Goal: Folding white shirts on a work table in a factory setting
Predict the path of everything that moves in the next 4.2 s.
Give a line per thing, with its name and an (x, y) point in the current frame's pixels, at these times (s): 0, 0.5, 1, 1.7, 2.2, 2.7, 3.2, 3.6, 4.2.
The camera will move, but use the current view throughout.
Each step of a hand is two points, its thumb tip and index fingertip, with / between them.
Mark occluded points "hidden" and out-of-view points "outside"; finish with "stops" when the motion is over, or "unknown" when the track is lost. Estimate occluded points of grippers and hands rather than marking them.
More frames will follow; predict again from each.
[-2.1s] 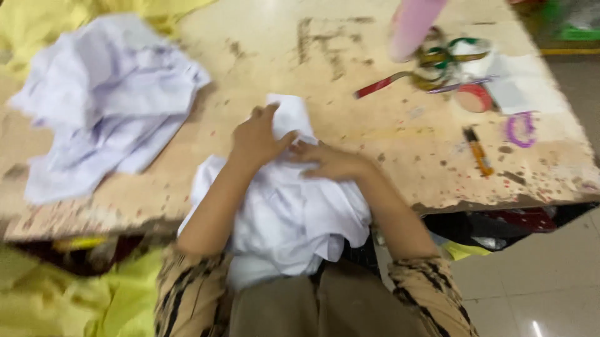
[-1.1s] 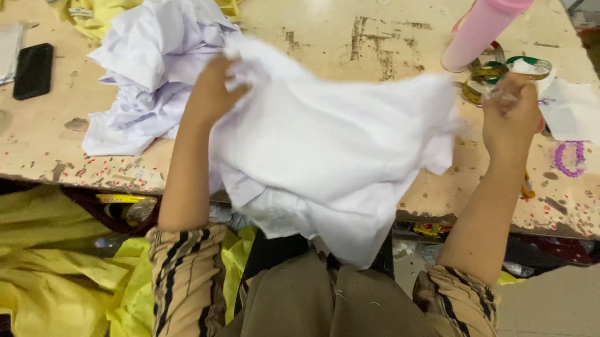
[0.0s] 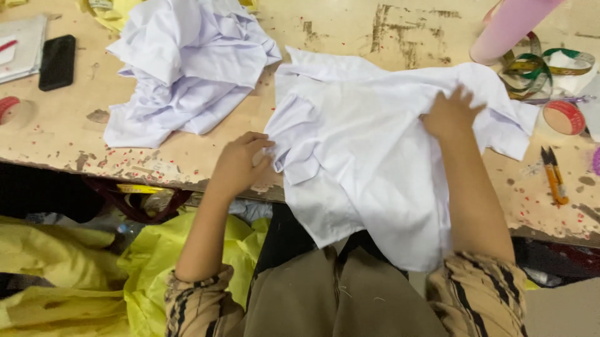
white shirt: (384, 150) (406, 145) (402, 151) (398, 150) (404, 153) (402, 151) (398, 149) (404, 149) (401, 154)
left hand: (271, 164)/(274, 149) (207, 124)/(200, 112) (275, 121)/(277, 113) (250, 161)/(243, 147) (264, 144)/(260, 143) (298, 175)/(292, 166) (289, 163)/(290, 161) (286, 165)/(290, 158) (251, 160)/(250, 155)
right hand: (411, 118)/(428, 99) (360, 166)/(364, 135) (323, 142)/(330, 138) (357, 149)/(361, 123) (371, 140)/(369, 123) (300, 142)/(291, 139) (292, 158)/(282, 145) (295, 161)/(290, 163) (337, 146)/(324, 135)

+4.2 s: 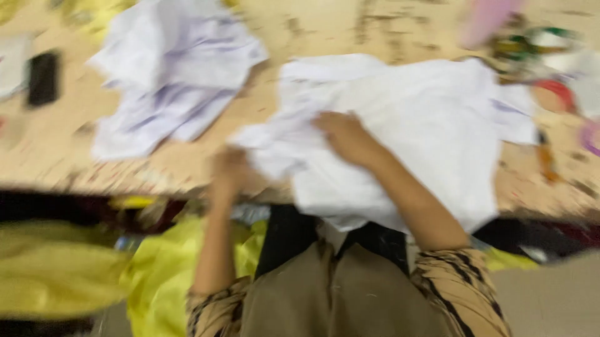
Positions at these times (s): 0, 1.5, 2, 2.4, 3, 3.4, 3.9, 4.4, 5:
white shirt: (394, 140) (338, 145) (334, 145) (384, 150) (343, 128) (363, 138) (391, 137) (343, 148) (348, 157)
left hand: (243, 158)/(242, 153) (431, 152)/(440, 129) (429, 151)/(435, 125) (306, 133)/(293, 101) (229, 133)/(217, 118) (321, 151)/(324, 139) (327, 174)/(332, 155) (288, 150)/(278, 148) (295, 159)/(293, 153)
right hand: (328, 137)/(315, 127) (490, 147)/(526, 131) (482, 150)/(528, 128) (523, 158)/(576, 138) (378, 153)/(383, 119) (345, 148)/(351, 96) (419, 157)/(430, 136) (367, 147)/(366, 129) (403, 159)/(394, 136)

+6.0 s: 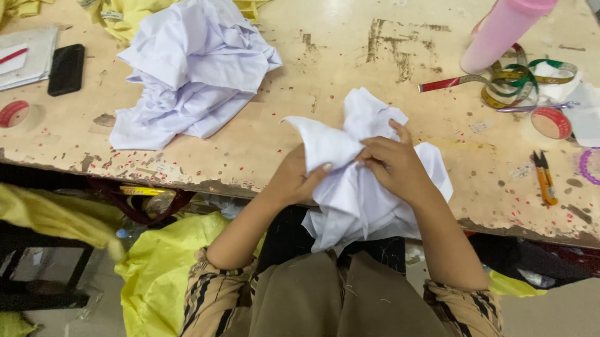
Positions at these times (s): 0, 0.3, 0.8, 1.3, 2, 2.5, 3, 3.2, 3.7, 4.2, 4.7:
white shirt: (366, 173) (370, 179) (369, 172) (364, 180) (340, 167) (339, 162) (353, 160) (353, 151) (348, 160) (351, 158) (361, 168)
left hand: (328, 163)/(334, 158) (326, 169)/(327, 154) (327, 189)/(320, 162) (305, 185)/(303, 184) (273, 114)/(271, 111) (268, 114)/(267, 112) (260, 113)/(259, 111) (262, 114)/(262, 112) (259, 110)/(257, 106) (238, 95)/(233, 89) (328, 106)/(328, 101)
right hand: (361, 161)/(359, 162) (347, 162)/(344, 168) (348, 164)/(346, 160) (393, 98)/(387, 83) (401, 110)/(416, 83) (399, 183)/(411, 193) (448, 112)/(457, 117) (433, 73)/(452, 70) (413, 113)/(422, 107) (481, 123)/(494, 111) (423, 119)/(429, 113)

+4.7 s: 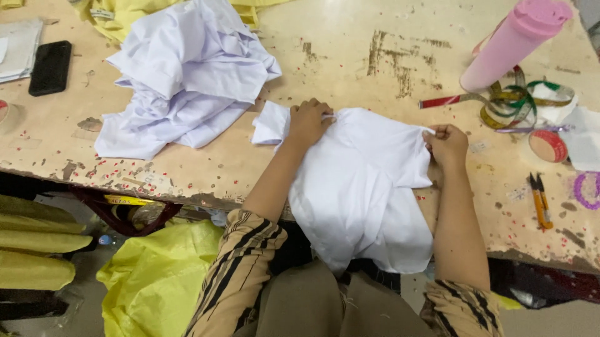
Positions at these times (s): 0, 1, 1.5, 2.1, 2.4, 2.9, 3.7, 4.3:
white shirt: (361, 183) (352, 175) (344, 168) (317, 179) (316, 175) (346, 167) (386, 162) (387, 155)
left hand: (329, 118)/(329, 112) (326, 104)/(328, 104) (313, 110)/(320, 106) (321, 103)/(324, 98) (320, 106)/(322, 99) (325, 98)/(327, 88) (330, 146)/(323, 133) (320, 136)/(316, 131)
right hand: (426, 134)/(432, 128) (399, 188)/(394, 171) (302, 167)/(299, 158) (307, 159)/(293, 119) (302, 167)/(293, 125) (313, 162)/(312, 129) (349, 126)/(345, 117) (339, 129)/(339, 125)

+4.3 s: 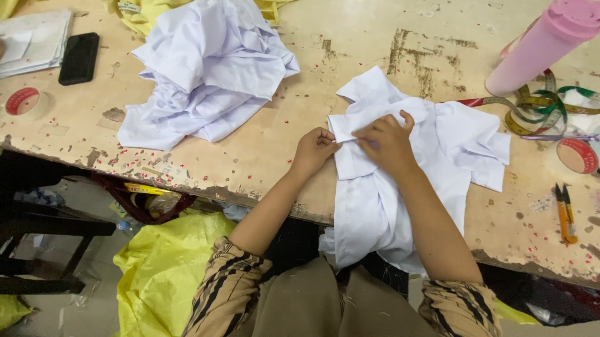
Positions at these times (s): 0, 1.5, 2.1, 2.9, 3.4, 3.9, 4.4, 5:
white shirt: (408, 168) (377, 158) (381, 165) (390, 173) (383, 152) (397, 99) (380, 169) (373, 128)
left hand: (338, 145)/(334, 139) (451, 151)/(455, 134) (452, 155)/(460, 142) (336, 156)/(323, 121) (287, 62)/(278, 43) (289, 50)/(286, 52) (258, 180)/(254, 180) (307, 118)/(301, 94)
right hand: (359, 139)/(359, 135) (485, 160)/(490, 156) (484, 168)/(511, 137) (465, 173)/(475, 158) (560, 111)/(580, 96) (530, 78)/(526, 74) (488, 231)/(488, 227) (430, 132)/(455, 113)

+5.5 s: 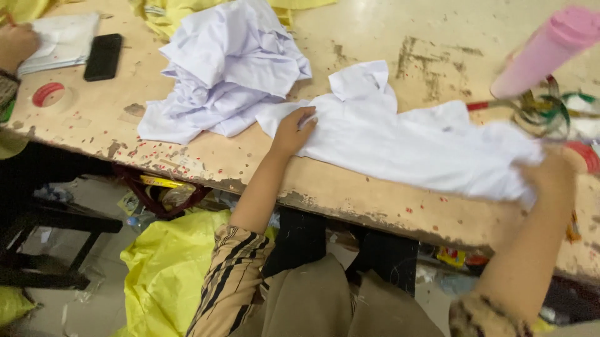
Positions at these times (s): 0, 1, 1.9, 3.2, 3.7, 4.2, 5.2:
white shirt: (398, 145) (415, 145) (429, 151) (387, 168) (379, 168) (383, 169) (393, 179)
pile of white shirts: (227, 70) (221, 76) (289, 90) (259, 77) stops
left hand: (314, 123)/(314, 112) (285, 109)/(263, 57) (298, 117)/(309, 100) (358, 200)/(356, 196) (366, 202)/(352, 195) (362, 202)/(359, 196) (375, 196)/(374, 194)
right hand: (507, 164)/(538, 154) (453, 130)/(491, 123) (470, 170)/(484, 146) (400, 203)/(388, 191) (407, 198)/(401, 197) (413, 207)/(432, 176) (434, 198)/(425, 195)

